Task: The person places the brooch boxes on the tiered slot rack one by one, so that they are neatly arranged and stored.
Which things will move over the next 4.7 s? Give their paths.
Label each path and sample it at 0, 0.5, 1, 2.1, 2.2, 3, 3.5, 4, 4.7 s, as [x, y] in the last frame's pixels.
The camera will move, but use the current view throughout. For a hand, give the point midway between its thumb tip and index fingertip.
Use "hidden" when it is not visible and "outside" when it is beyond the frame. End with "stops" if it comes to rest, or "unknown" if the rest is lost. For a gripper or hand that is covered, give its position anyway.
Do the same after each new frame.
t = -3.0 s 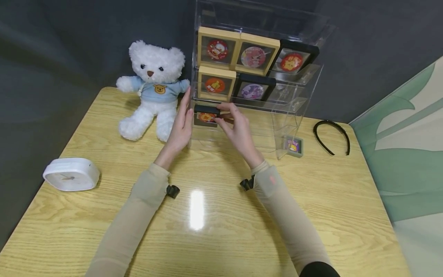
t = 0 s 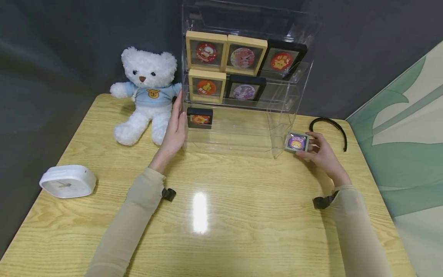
pale green brooch box with purple badge: [296, 142] [299, 144] [308, 137] [293, 130] [289, 129] [260, 124] [247, 119] [237, 117] [228, 118]
right hand: [308, 142] [313, 139] [324, 133] [310, 124] [307, 124] [278, 119] [264, 115] [253, 113] [242, 114]

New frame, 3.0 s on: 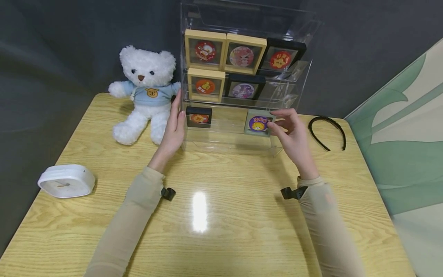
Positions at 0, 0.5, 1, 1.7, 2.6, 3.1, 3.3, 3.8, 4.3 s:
pale green brooch box with purple badge: [259, 123] [246, 118] [237, 116] [227, 117] stops
left hand: [186, 100] [186, 100] [186, 100] [186, 99] [186, 100] [185, 100] [182, 93] [182, 60] [189, 38]
right hand: [277, 118] [263, 114] [252, 112] [241, 113] [240, 117] [263, 108] [289, 95] [351, 62] [374, 52]

